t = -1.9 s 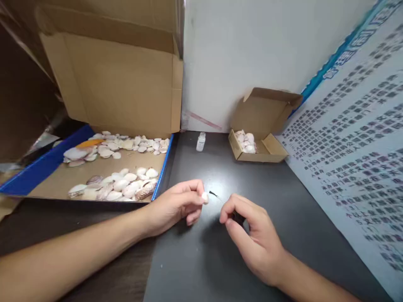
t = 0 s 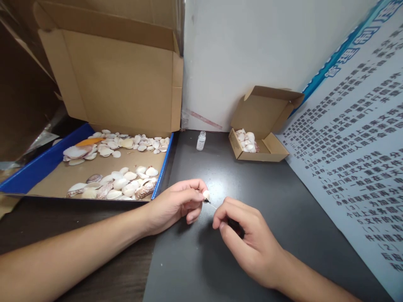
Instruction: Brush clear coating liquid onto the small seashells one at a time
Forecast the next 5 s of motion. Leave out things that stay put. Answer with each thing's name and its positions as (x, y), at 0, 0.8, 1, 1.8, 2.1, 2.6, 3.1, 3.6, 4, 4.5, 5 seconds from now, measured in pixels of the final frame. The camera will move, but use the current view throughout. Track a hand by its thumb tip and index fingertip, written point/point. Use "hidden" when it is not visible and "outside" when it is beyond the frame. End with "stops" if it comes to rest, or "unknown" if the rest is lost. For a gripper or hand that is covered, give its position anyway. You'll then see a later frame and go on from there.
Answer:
small brush with black cap handle: (230, 223) (230, 225) (233, 223) (235, 215) (230, 224) (229, 225) (234, 216) (230, 225) (234, 216) (231, 223) (231, 223)
right hand: (224, 226)/(218, 234) (223, 230)/(219, 236) (226, 227)/(223, 234) (229, 219)/(224, 225) (224, 227)/(220, 232) (224, 230)/(219, 236) (227, 221)/(223, 227) (225, 227)/(220, 236) (227, 218)/(223, 227) (223, 225)/(220, 230) (223, 226)/(221, 232)

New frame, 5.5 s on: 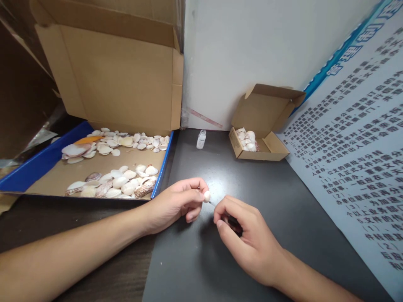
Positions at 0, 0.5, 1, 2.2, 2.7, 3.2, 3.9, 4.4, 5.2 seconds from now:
right hand: (222, 224)/(220, 230) (229, 222)/(228, 231) (228, 224)/(224, 233) (227, 224)/(221, 234) (229, 224)/(224, 235) (229, 221)/(225, 231) (227, 218)/(223, 227) stops

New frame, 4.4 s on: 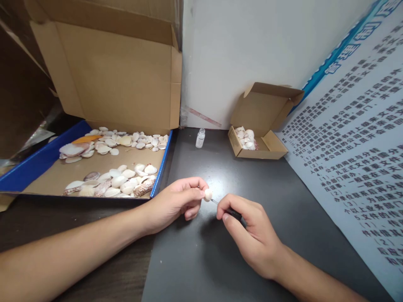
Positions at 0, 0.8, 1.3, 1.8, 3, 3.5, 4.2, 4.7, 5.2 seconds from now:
small brush with black cap handle: (232, 213) (234, 214) (232, 208) (234, 217) (231, 219) (231, 212) (225, 222) (226, 229) (228, 235)
right hand: (227, 216)/(223, 225) (229, 215)/(225, 226) (229, 211)/(225, 222) (226, 215)/(223, 227) (226, 222)/(219, 224) (230, 219)/(218, 218) (226, 232)/(214, 232) (229, 240)/(217, 242) (229, 245)/(219, 249)

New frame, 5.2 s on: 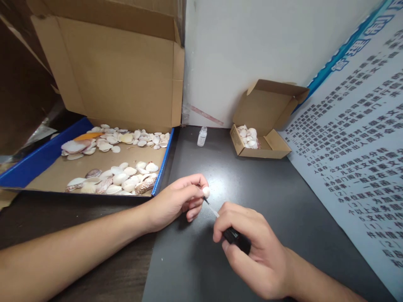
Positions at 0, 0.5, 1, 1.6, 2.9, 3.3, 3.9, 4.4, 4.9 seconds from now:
small brush with black cap handle: (230, 234) (232, 231) (229, 225) (227, 224) (233, 227) (230, 229) (229, 217) stops
right hand: (232, 245)/(221, 249) (231, 240)/(222, 244) (231, 236)/(222, 239) (228, 237)/(219, 238) (233, 237)/(227, 242) (232, 239)/(224, 242) (229, 227)/(223, 230) (231, 229)/(226, 232) (229, 231)/(223, 233)

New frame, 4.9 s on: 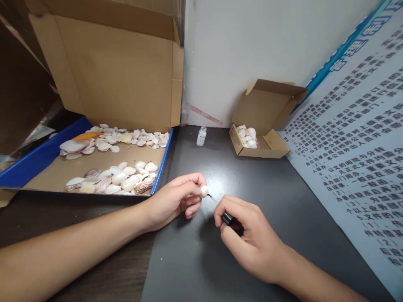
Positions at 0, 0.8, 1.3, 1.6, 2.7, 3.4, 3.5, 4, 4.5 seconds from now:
small brush with black cap handle: (228, 218) (229, 221) (231, 227) (233, 222) (232, 230) (228, 226) (227, 226) (235, 222) (235, 215)
right hand: (228, 230)/(222, 232) (229, 230)/(224, 234) (231, 235)/(225, 241) (232, 230)/(226, 237) (231, 237)/(226, 244) (227, 235)/(221, 238) (227, 236)/(222, 240) (231, 227)/(227, 235) (232, 220)/(227, 227)

